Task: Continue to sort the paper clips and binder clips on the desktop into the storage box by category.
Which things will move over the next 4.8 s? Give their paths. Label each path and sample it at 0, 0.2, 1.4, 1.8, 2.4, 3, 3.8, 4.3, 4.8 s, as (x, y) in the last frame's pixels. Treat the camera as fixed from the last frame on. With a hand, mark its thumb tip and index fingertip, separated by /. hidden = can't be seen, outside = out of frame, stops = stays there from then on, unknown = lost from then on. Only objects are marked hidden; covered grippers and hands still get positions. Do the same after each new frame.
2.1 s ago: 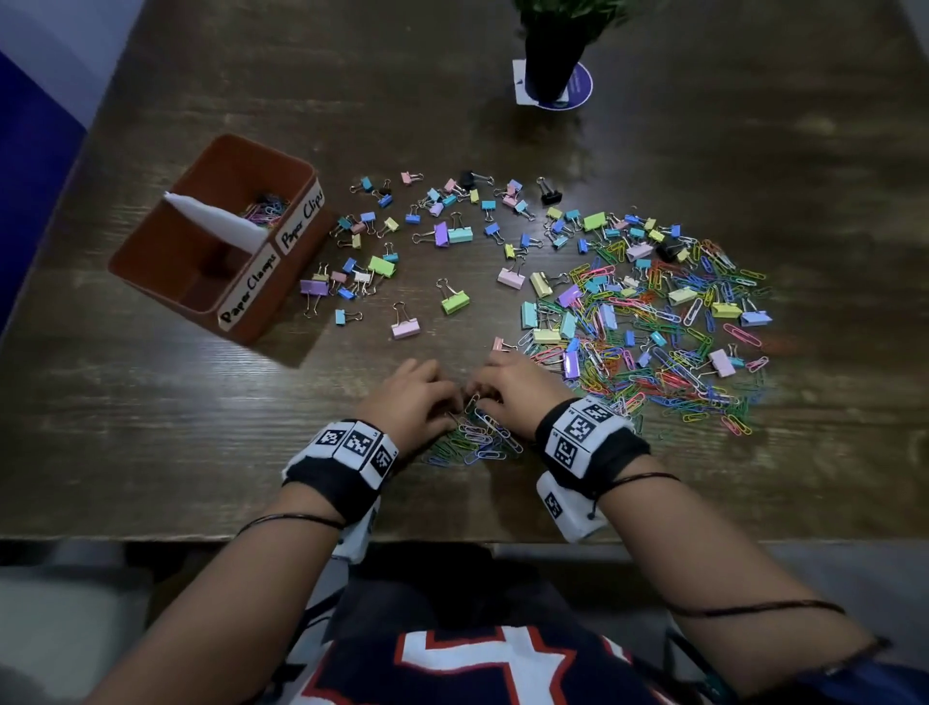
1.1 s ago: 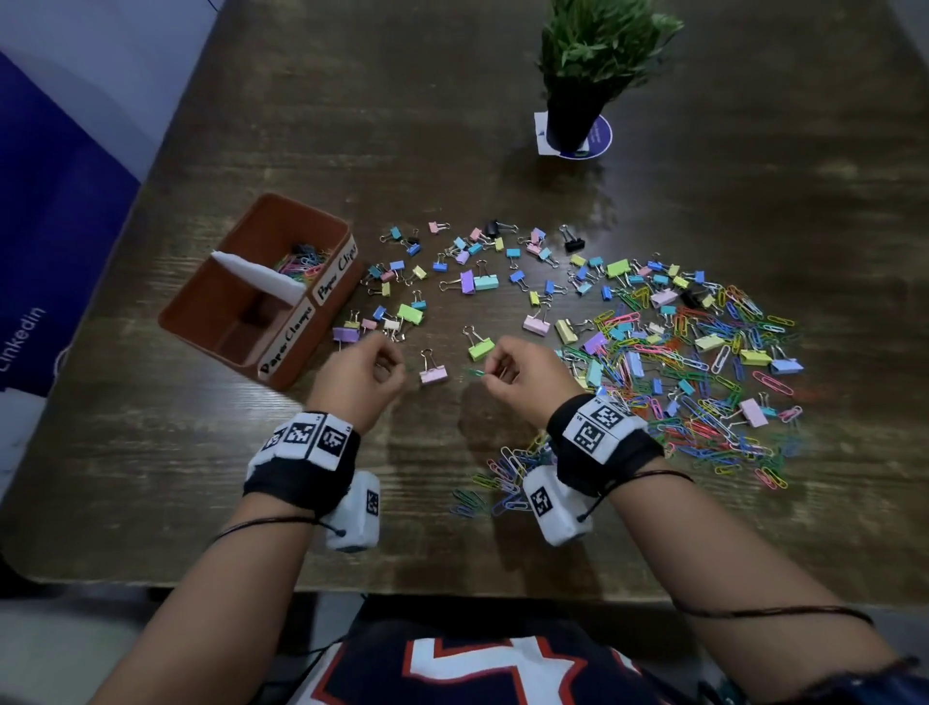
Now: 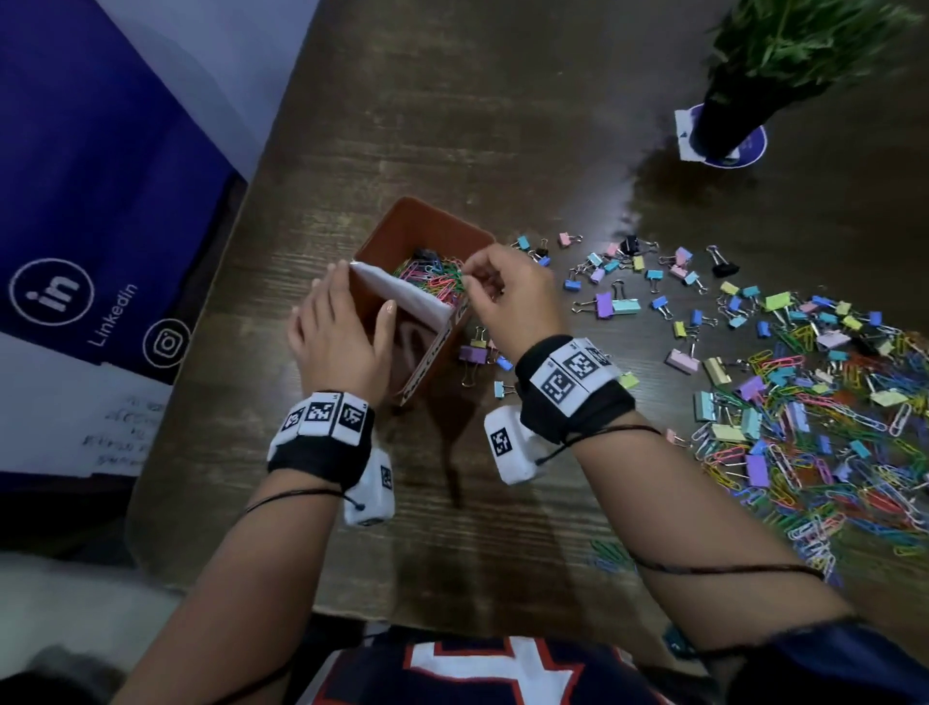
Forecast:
white paper clip: hidden hidden (656, 510) (663, 511) (649, 500) (639, 443) (560, 297) hidden hidden
left hand: (384, 305)/(340, 266) (383, 305)/(341, 266) (598, 511)/(591, 497) (636, 544)/(629, 517) (614, 516)/(615, 508) (506, 305)/(505, 300) (378, 291)/(349, 252) (378, 294)/(347, 253) (436, 313)/(409, 265)
right hand: (469, 277)/(463, 273) (452, 267)/(449, 269) (660, 519)/(662, 510) (661, 514)/(660, 512) (658, 505)/(650, 489) (639, 454)/(639, 450) (559, 314)/(566, 308) (443, 254)/(437, 243) (553, 323)/(542, 321)

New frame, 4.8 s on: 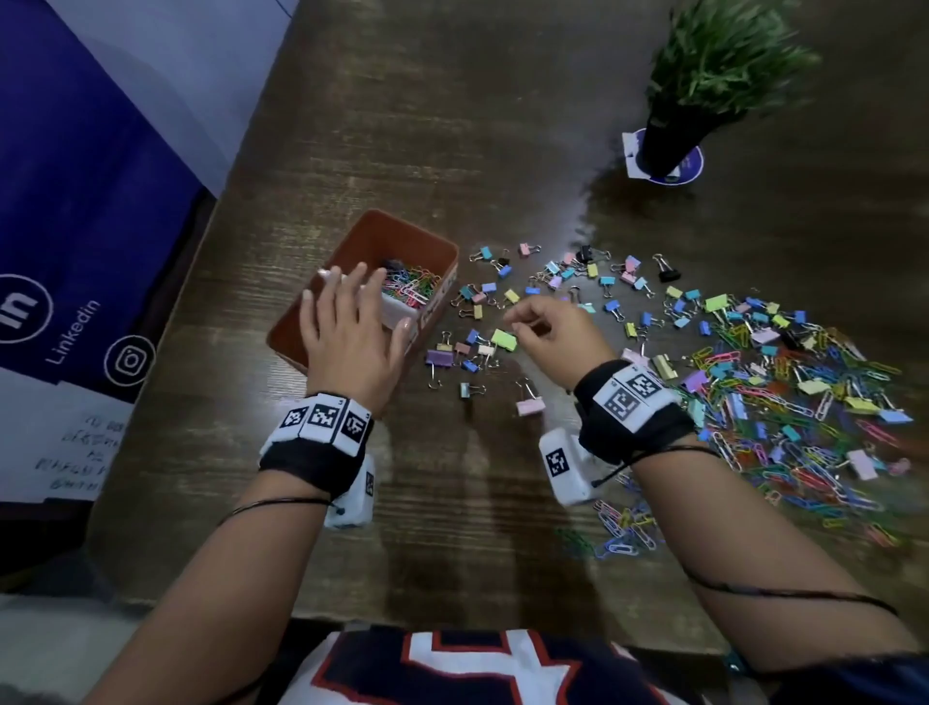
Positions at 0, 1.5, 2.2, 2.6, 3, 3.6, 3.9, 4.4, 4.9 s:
white paper clip: hidden (605, 463) (566, 398) (543, 382) (440, 272) hidden hidden hidden hidden
left hand: (402, 317)/(377, 272) (562, 492)/(568, 483) (421, 255)/(425, 244) (377, 255)/(362, 228) (345, 317)/(310, 276) (352, 319)/(320, 273) (495, 389)/(486, 350) (564, 518)/(558, 505) (572, 517)/(570, 500)
right hand: (513, 324)/(504, 324) (615, 463)/(614, 462) (568, 402)/(574, 401) (546, 387)/(550, 388) (449, 277)/(448, 276) (486, 294)/(470, 287) (568, 403)/(561, 403) (602, 497)/(604, 486) (614, 495)/(606, 494)

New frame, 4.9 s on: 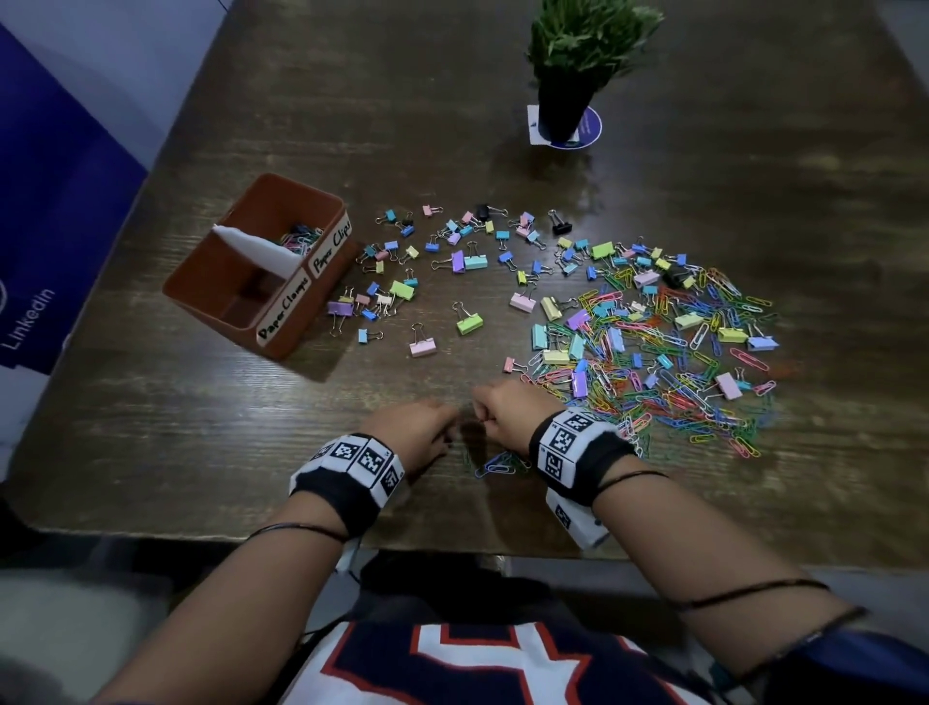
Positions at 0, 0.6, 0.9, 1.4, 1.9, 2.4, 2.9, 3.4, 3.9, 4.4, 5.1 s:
yellow paper clip: hidden (505, 424) (501, 421) (458, 370) (412, 322) (289, 215) hidden hidden hidden hidden hidden
blue paper clip: hidden hidden hidden hidden hidden hidden hidden hidden hidden (488, 467) (480, 441)
white paper clip: hidden hidden hidden hidden hidden hidden hidden hidden (500, 404) (499, 409) (499, 368)
left hand: (449, 439)/(451, 426) (465, 454)/(464, 445) (454, 447)/(457, 442) (342, 265)/(331, 268) (251, 219)/(228, 205) (233, 256)/(200, 226) (233, 261)/(207, 232) (313, 322)/(296, 324) (314, 411)/(308, 412) (444, 435)/(450, 428) (464, 443)/(466, 439)
right hand: (489, 419)/(482, 418) (507, 417)/(498, 418) (503, 409)/(499, 408) (456, 365)/(457, 366) (422, 323)/(420, 325) (294, 214)/(293, 216) (319, 217)/(307, 209) (427, 314)/(416, 311) (501, 379)/(496, 377) (504, 410)/(504, 406) (502, 368)/(504, 367)

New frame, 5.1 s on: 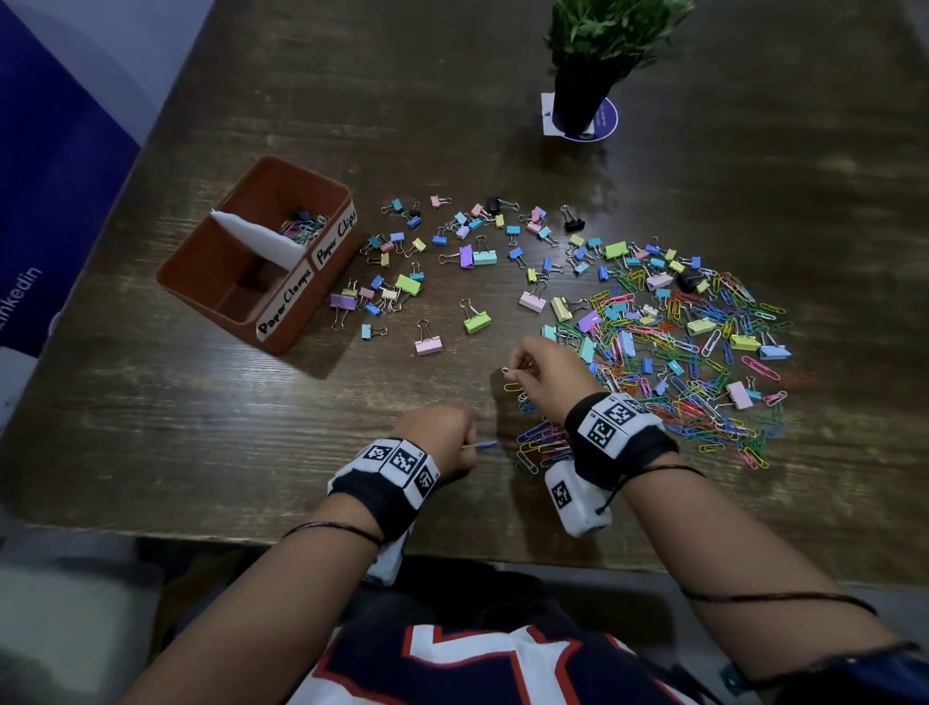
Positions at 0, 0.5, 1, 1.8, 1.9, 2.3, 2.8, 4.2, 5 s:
white paper clip: (508, 371) (469, 299) (442, 283) (271, 196) hidden hidden hidden hidden hidden
large pink paper clip: hidden hidden hidden hidden hidden hidden hidden (511, 334) (449, 290)
left hand: (470, 446)/(471, 443) (384, 304)/(378, 301) (276, 204)/(268, 182) (229, 244)/(199, 208) (228, 244)/(198, 207) (232, 235)/(204, 195) (468, 334)/(465, 324) (475, 345)/(467, 346) (294, 189)/(275, 168)
right hand: (511, 370)/(513, 370) (470, 303)/(478, 302) (445, 291)/(446, 283) (295, 204)/(264, 187) (299, 200)/(259, 185) (370, 209)/(346, 202) (539, 339)/(532, 337) (518, 345)/(522, 345) (458, 306)/(456, 302)

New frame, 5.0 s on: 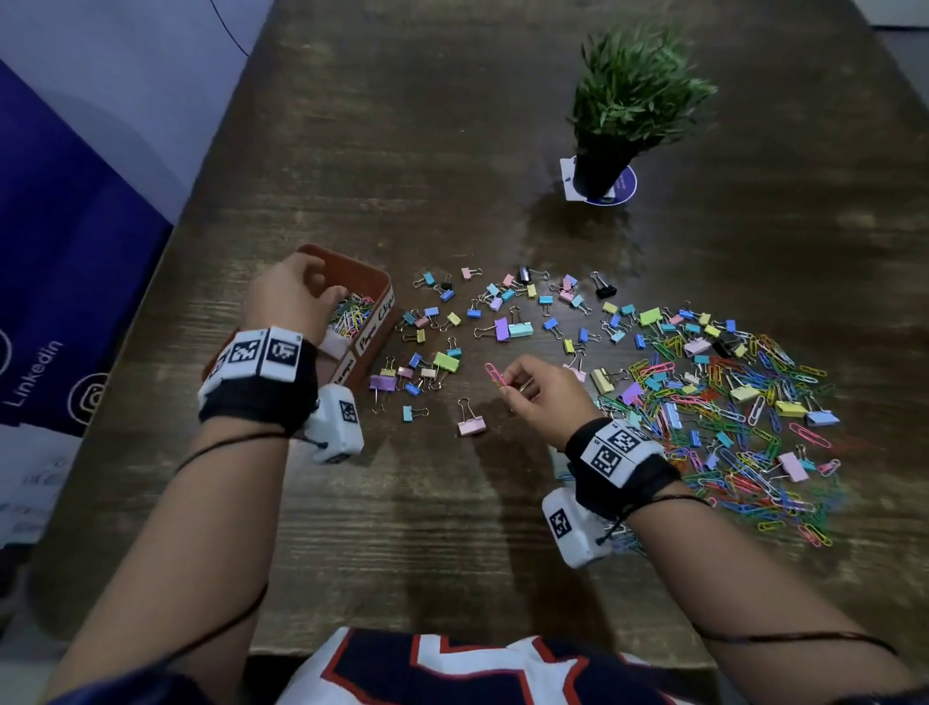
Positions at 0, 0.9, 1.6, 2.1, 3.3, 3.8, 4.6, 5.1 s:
large pink paper clip: (495, 375) (324, 289) hidden hidden hidden hidden hidden hidden
light blue paper clip: (582, 480) (582, 480) (582, 480) (582, 480) hidden (535, 467) hidden hidden
red paper clip: hidden hidden hidden hidden hidden (582, 488) (563, 472) (469, 393)
left hand: (339, 285)/(319, 264) (286, 339)/(247, 307) (359, 357)/(345, 319) (569, 468)/(563, 444) (566, 473)/(565, 471) (525, 461)/(523, 459) (350, 286)/(329, 266) (301, 335)/(274, 312)
right hand: (505, 391)/(504, 388) (341, 296)/(335, 289) (501, 361)/(486, 352) (612, 456)/(607, 451) (603, 457)/(600, 453) (587, 488)/(587, 487) (573, 466)/(563, 463) (546, 456)/(547, 466)

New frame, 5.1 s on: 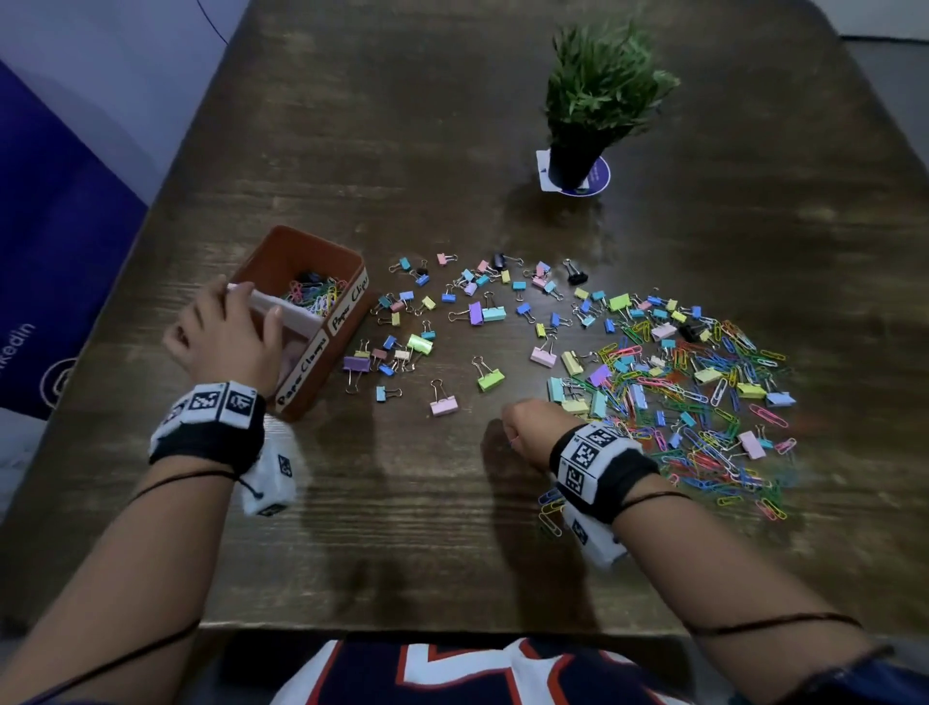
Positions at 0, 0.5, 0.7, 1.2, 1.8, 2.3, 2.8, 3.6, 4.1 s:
red paper clip: (439, 371) (332, 279) hidden hidden hidden hidden hidden hidden hidden
white paper clip: hidden hidden hidden hidden (552, 532) (553, 527) (518, 493) (463, 440) (328, 272)
blue paper clip: hidden hidden hidden hidden hidden hidden (548, 475) (547, 470) (510, 451)
left hand: (272, 312)/(245, 290) (279, 321)/(246, 289) (281, 324)/(247, 288) (318, 325)/(292, 282) (544, 497)/(530, 467) (549, 525)/(545, 515) (523, 508)/(522, 502) (460, 444)/(457, 443) (319, 275)/(314, 278)
right hand: (515, 434)/(515, 443) (319, 284)/(317, 279) (297, 281)/(294, 262) (433, 308)/(437, 328) (562, 481)/(557, 475) (562, 493)/(550, 481) (558, 464)/(552, 457) (557, 467)/(551, 474) (519, 447)/(510, 446)

